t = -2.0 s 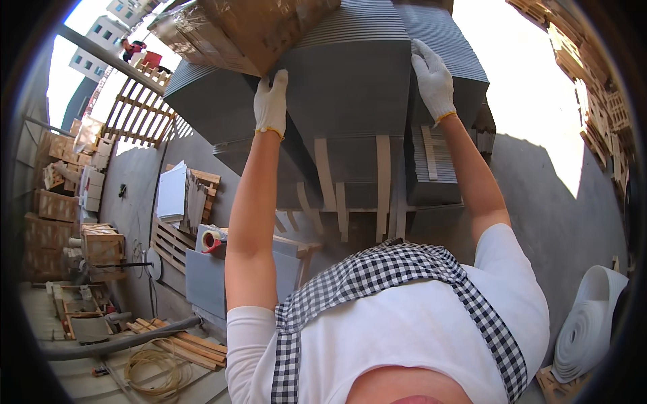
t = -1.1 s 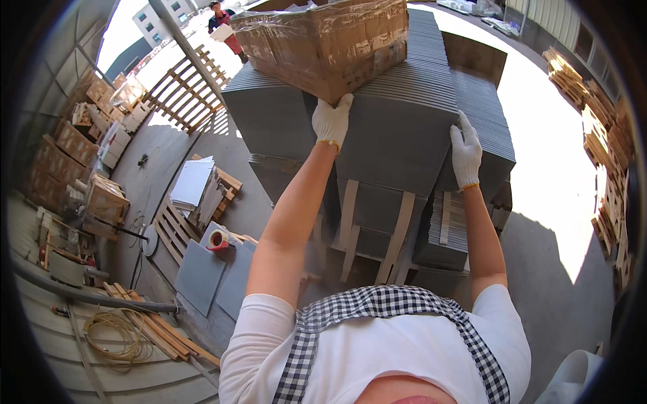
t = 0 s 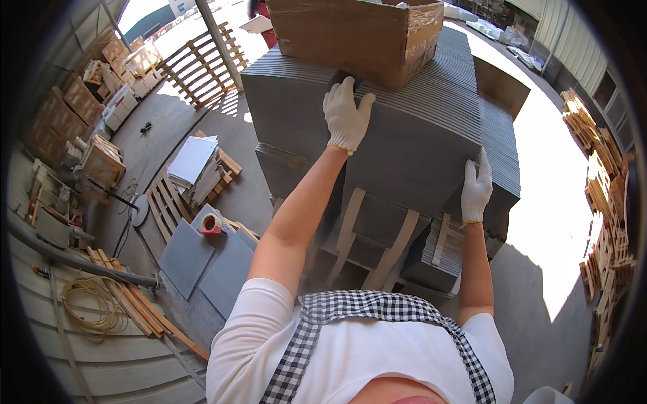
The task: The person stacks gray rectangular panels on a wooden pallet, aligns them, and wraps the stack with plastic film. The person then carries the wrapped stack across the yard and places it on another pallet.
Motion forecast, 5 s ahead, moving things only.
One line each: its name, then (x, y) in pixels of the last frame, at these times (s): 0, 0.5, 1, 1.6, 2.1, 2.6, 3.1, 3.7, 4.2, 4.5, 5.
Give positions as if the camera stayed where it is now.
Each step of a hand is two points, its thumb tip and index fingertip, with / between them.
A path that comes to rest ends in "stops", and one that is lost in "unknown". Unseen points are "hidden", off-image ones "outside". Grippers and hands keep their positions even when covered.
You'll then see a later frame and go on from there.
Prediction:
gray panel with pale back: hidden hidden hidden (480, 201) (480, 201) (479, 202) (479, 213) (476, 247) (392, 277) (340, 265) (283, 277)
left hand: (372, 99)/(352, 83) (296, 259)/(283, 254) (271, 253)/(254, 251) (291, 273)/(287, 272) (311, 307)/(308, 311) (313, 302)/(309, 302) (320, 303)/(315, 304) (355, 301)/(350, 303) (368, 309)/(367, 296) (335, 296)/(336, 283) (275, 313)/(284, 320)
right hand: (472, 161)/(483, 149) (432, 173)/(443, 156) (371, 195)/(373, 177) (446, 252)/(451, 246) (471, 200)/(487, 188) (481, 191)/(487, 183) (482, 210)/(483, 206) (493, 249)/(499, 246) (440, 278)/(440, 271) (366, 268)/(369, 260) (298, 245)/(304, 241)

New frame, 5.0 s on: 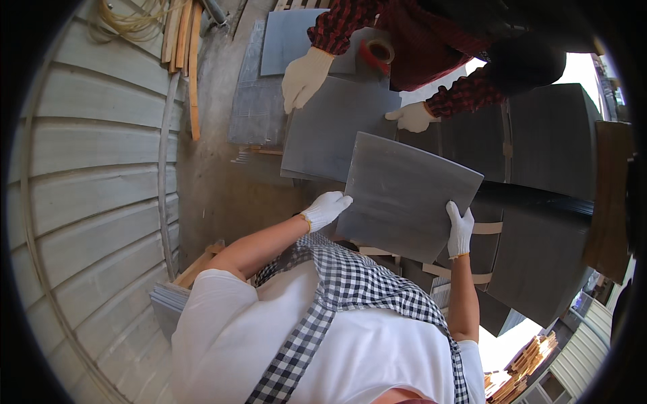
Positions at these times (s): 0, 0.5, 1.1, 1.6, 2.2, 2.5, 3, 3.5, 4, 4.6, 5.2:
gray panel with pale back: (407, 197) (374, 174) (375, 164) (366, 134) (362, 138) (358, 133) (354, 130) (356, 131) (352, 130) (345, 126) (345, 126)
left hand: (350, 199)/(343, 208) (330, 178)/(315, 185) (333, 163)/(317, 169) (321, 134)/(307, 136) (328, 189)/(327, 203) (310, 177)/(322, 191) (307, 177)/(322, 193) (280, 168)/(317, 190) (279, 166)/(311, 189) (273, 162)/(305, 184) (254, 178)/(283, 189)
right hand: (451, 202)/(451, 199) (427, 168)/(421, 171) (427, 159)/(420, 165) (418, 132)/(414, 137) (401, 118)/(427, 109) (328, 92)/(347, 69) (314, 109)/(328, 82) (303, 160)/(317, 132) (342, 147)/(364, 129) (429, 182)/(452, 181) (392, 135)/(413, 121)

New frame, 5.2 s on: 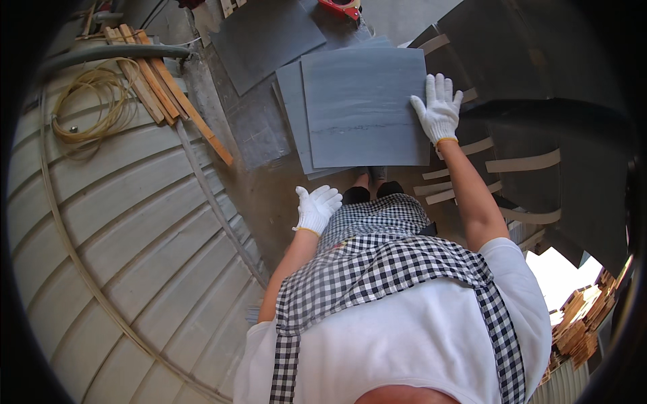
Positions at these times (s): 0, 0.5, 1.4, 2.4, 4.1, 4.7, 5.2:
gray panel with pale back: (364, 107) (364, 107) (364, 107) (364, 107) (364, 107) (401, 184) (401, 191)
left hand: (298, 185)/(329, 186) (314, 193)/(324, 202) (267, 171)/(274, 179) (255, 167)/(259, 176) (255, 154)/(260, 147) (356, 150)/(353, 128) (358, 166)/(349, 144)
right hand: (415, 101)/(429, 81) (373, 153)/(376, 131) (497, 154)/(518, 168) (366, 201)/(372, 196) (363, 193)/(369, 187) (368, 238)/(377, 242) (375, 243)/(381, 245)

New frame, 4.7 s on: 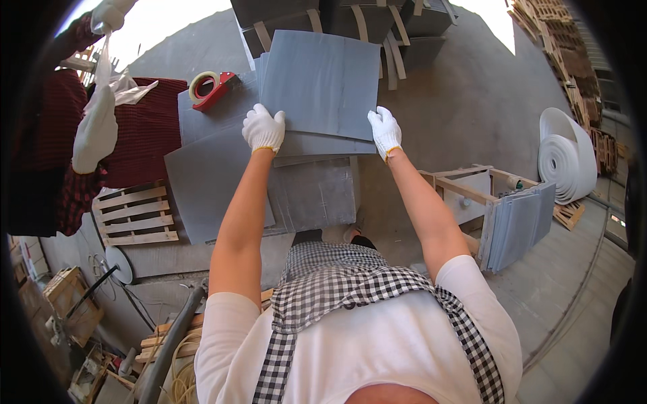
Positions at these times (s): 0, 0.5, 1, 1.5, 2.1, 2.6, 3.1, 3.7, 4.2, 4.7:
gray panel with pale back: (321, 84) (330, 85) (342, 85) (360, 67) (377, 97) (354, 98) (321, 118) (330, 142) (292, 183) (253, 191)
left hand: (280, 113)/(261, 114) (294, 112)/(275, 120) (309, 120)/(290, 131) (331, 116)/(323, 131) (381, 139)/(357, 133) (397, 131)/(359, 121) (351, 141)/(327, 129) (333, 191)/(329, 176) (287, 247)/(285, 228) (249, 254)/(248, 237)
right hand: (369, 113)/(379, 109) (379, 111)/(386, 110) (384, 101)/(385, 100) (401, 66)/(399, 68) (414, 133)/(419, 131) (389, 156)/(401, 153) (357, 183)/(353, 158) (401, 156)/(388, 155) (364, 155)/(354, 153) (302, 148)/(294, 147)

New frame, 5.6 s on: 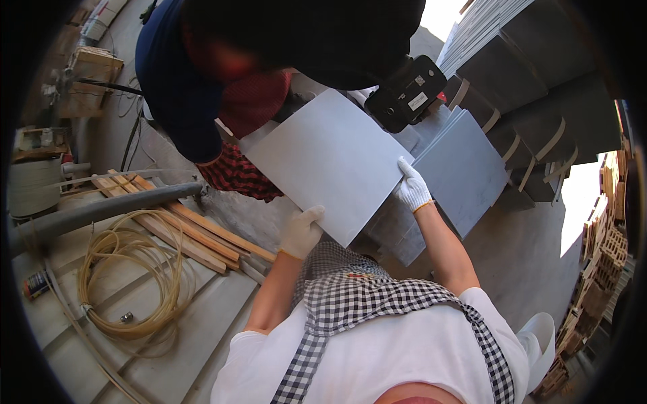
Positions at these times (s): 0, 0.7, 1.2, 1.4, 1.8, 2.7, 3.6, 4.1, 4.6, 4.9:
gray panel with pale back: (332, 164) (396, 169) (446, 187) (459, 197) (475, 222) (365, 170) (359, 145) (359, 142) (369, 150) (369, 150)
left hand: (324, 215)/(328, 211) (353, 189)/(365, 182) (397, 184)/(407, 182) (406, 181)/(419, 183) (379, 143)/(373, 129) (377, 217)/(370, 201) (368, 220)/(357, 206) (358, 240)/(346, 232) (344, 203)/(323, 209) (381, 177)/(370, 175)
right hand: (402, 157)/(393, 153) (450, 198)/(447, 191) (494, 233)/(495, 220) (496, 246)/(490, 238) (509, 265)/(503, 254) (405, 182)/(403, 172) (387, 157)/(383, 150) (384, 155)/(380, 152) (409, 169)/(405, 177) (436, 221)/(429, 223)

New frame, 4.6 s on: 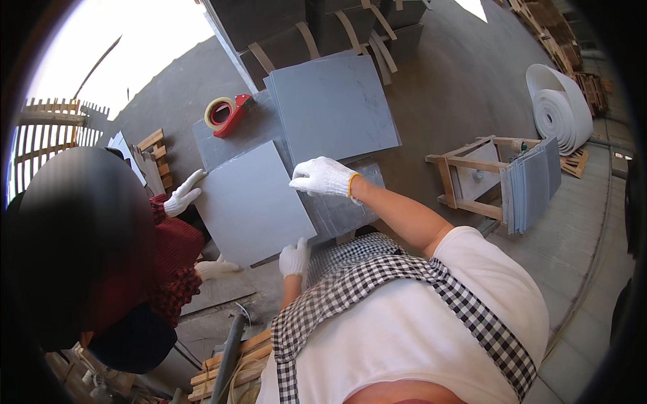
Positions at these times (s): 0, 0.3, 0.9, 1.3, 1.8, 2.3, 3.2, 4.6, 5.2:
gray square panel: (334, 109) (334, 109) (330, 109) (333, 114) (331, 119) (309, 149) (227, 225) (244, 203) (244, 203)
left hand: (303, 239)/(299, 255) (295, 201)/(289, 205) (296, 153)/(279, 163) (299, 149)/(284, 164) (293, 155)/(273, 161) (251, 198)/(253, 194) (202, 269)/(183, 275) (294, 160)/(280, 157) (313, 182)/(295, 167)
right hand: (295, 185)/(303, 186) (367, 170)/(366, 173) (378, 133)/(385, 130) (382, 127)/(384, 134) (381, 134)/(385, 141) (373, 153)/(369, 161) (369, 163)/(365, 161) (355, 132)/(363, 110) (264, 106)/(271, 79)

